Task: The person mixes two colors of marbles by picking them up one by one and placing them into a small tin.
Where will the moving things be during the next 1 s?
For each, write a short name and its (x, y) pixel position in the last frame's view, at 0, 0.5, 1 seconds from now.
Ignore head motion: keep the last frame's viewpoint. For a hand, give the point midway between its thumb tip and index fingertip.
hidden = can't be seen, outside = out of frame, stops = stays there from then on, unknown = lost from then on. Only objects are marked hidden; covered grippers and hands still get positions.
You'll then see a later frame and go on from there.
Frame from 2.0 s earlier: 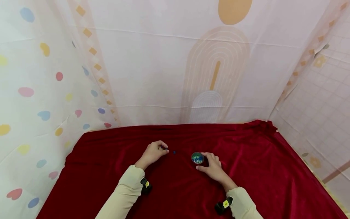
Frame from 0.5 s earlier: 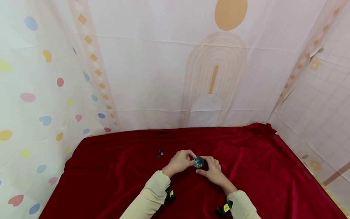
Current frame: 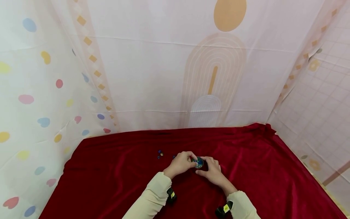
left hand: (189, 161) (188, 162) (181, 159)

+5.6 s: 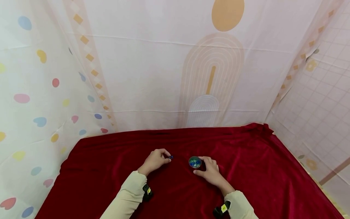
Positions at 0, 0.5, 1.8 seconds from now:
dark blue-green marble: (170, 157) (179, 159) (193, 164)
left hand: (163, 158) (172, 158) (186, 163)

